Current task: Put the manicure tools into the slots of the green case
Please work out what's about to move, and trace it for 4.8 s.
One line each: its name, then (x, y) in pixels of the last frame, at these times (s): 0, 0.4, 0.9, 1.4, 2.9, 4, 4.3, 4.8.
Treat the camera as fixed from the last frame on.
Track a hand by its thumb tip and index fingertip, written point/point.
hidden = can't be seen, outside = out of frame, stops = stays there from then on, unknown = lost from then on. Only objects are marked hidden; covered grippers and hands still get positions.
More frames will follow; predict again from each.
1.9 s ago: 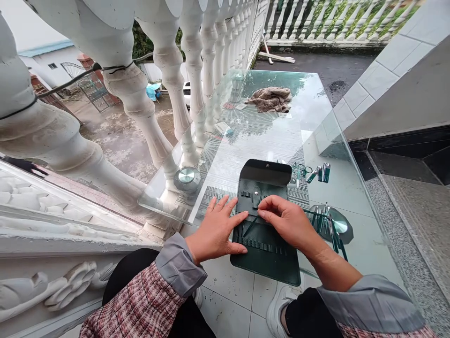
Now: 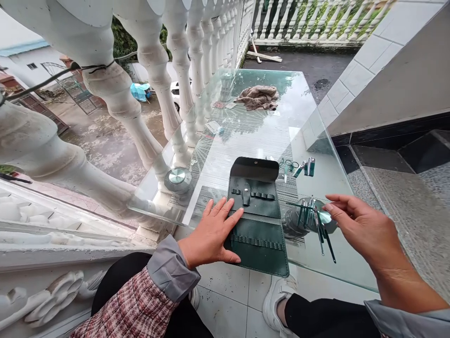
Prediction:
green manicure tool with wide steel blade: hidden hidden (305, 212) (277, 219) (235, 227) stops
left hand: (237, 266)/(242, 210) (236, 228)/(237, 207) (233, 227)/(231, 207) (237, 232)/(233, 205) (242, 263)/(232, 208) stops
right hand: (327, 206)/(325, 200) (312, 210)/(314, 214) (309, 205)/(308, 209) (272, 216)/(273, 221) (243, 213)/(241, 209) (248, 214)/(237, 215) (248, 216)/(235, 216) (264, 208)/(252, 200)

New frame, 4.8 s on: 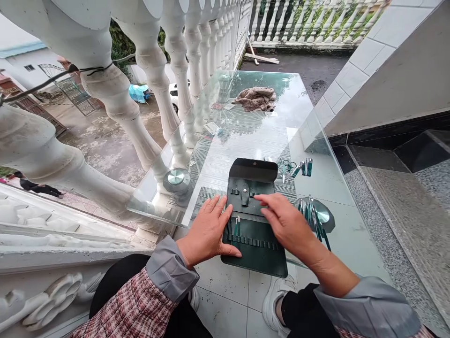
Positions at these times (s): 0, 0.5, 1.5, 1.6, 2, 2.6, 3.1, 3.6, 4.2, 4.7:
green manicure tool with flat steel tip: hidden hidden (301, 210) (289, 217) (244, 227) (242, 227) (242, 231) stops
right hand: (264, 208)/(251, 201) (316, 212)/(317, 217) (296, 204)/(296, 206) (284, 207)/(281, 196) (247, 216)/(244, 208) (245, 213)/(239, 211) (249, 216)/(240, 219) (301, 209)/(309, 210) (316, 208)/(311, 209) (308, 209)/(310, 217)

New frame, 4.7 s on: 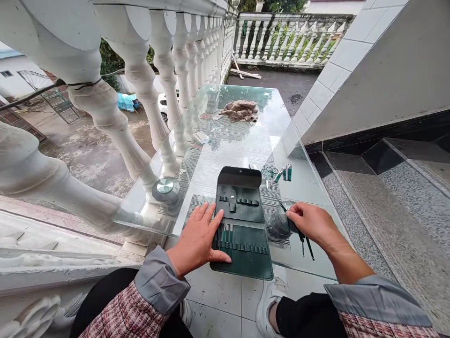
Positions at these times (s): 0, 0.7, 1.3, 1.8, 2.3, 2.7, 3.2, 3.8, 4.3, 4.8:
green manicure tool with narrow steel tip: (286, 212) (289, 198) (257, 213) (236, 230) (236, 233) (234, 236) stops
right hand: (290, 213)/(292, 220) (287, 207)/(286, 186) (253, 215)/(254, 194) (235, 224)/(234, 214) (234, 224)/(231, 215) (234, 228)/(231, 220) (235, 227)/(233, 220) (235, 226)/(234, 226) (238, 220)/(237, 220) (240, 222)/(238, 222)

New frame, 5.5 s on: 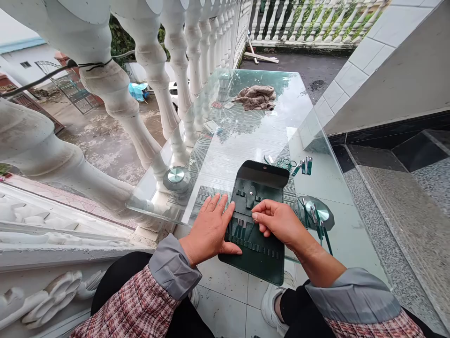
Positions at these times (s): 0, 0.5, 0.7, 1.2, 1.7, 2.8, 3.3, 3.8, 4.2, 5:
green manicure case: (257, 222) (257, 222) (257, 222) (256, 222) (256, 217) (250, 206) stops
thin green manicure pick: hidden hidden hidden hidden hidden (316, 200) (253, 211) (249, 223) stops
left hand: (240, 257)/(233, 204) (239, 257)/(232, 205) (240, 257)/(234, 204) (251, 262)/(247, 209) (259, 270)/(267, 259) (266, 272)/(272, 260) (264, 275)/(272, 262) stops
right hand: (251, 215)/(253, 216) (252, 223)/(245, 228) (264, 220)/(252, 221) (264, 226)/(255, 227) (331, 200)/(329, 199) (317, 187)/(319, 177) (253, 204)/(251, 196) (249, 210)/(243, 208) (250, 209)/(245, 214) (297, 201)/(303, 211)

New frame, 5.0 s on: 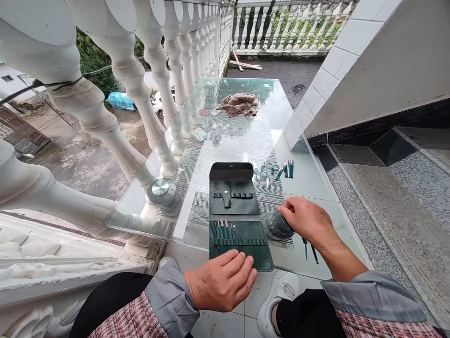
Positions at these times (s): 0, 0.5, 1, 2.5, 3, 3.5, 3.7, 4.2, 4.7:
long thin metal manicure pick: (287, 216) (283, 213) (282, 213) (263, 226) (241, 225) (243, 228) (241, 226) (238, 234) (238, 239)
right hand: (280, 207)/(287, 217) (286, 210)/(281, 209) (284, 211)/(277, 205) (263, 217)/(264, 210) (249, 218)/(254, 216) (246, 215)/(247, 211) (242, 214)/(243, 210) (240, 219)/(232, 218) (245, 221)/(233, 226)

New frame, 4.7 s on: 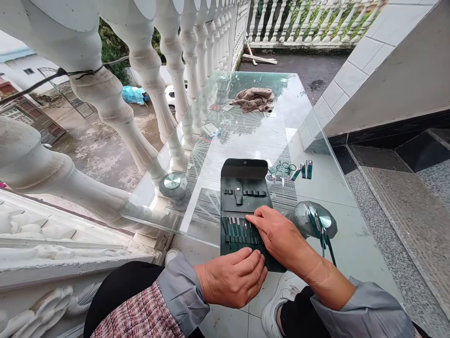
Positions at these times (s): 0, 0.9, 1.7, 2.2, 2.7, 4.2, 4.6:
small green steel-tipped manicure tool: hidden hidden (314, 218) (311, 215) (273, 218) (254, 231) (254, 231)
left hand: (259, 285)/(267, 271) (255, 285)/(257, 275) (263, 293)/(267, 279) (263, 290)/(266, 278) (264, 288)/(269, 274) stops
right hand: (259, 220)/(246, 224) (261, 222)/(246, 224) (311, 213)/(312, 220) (312, 212)/(313, 219) (268, 214)/(264, 201) (284, 207)/(277, 199) (308, 211)/(315, 221)

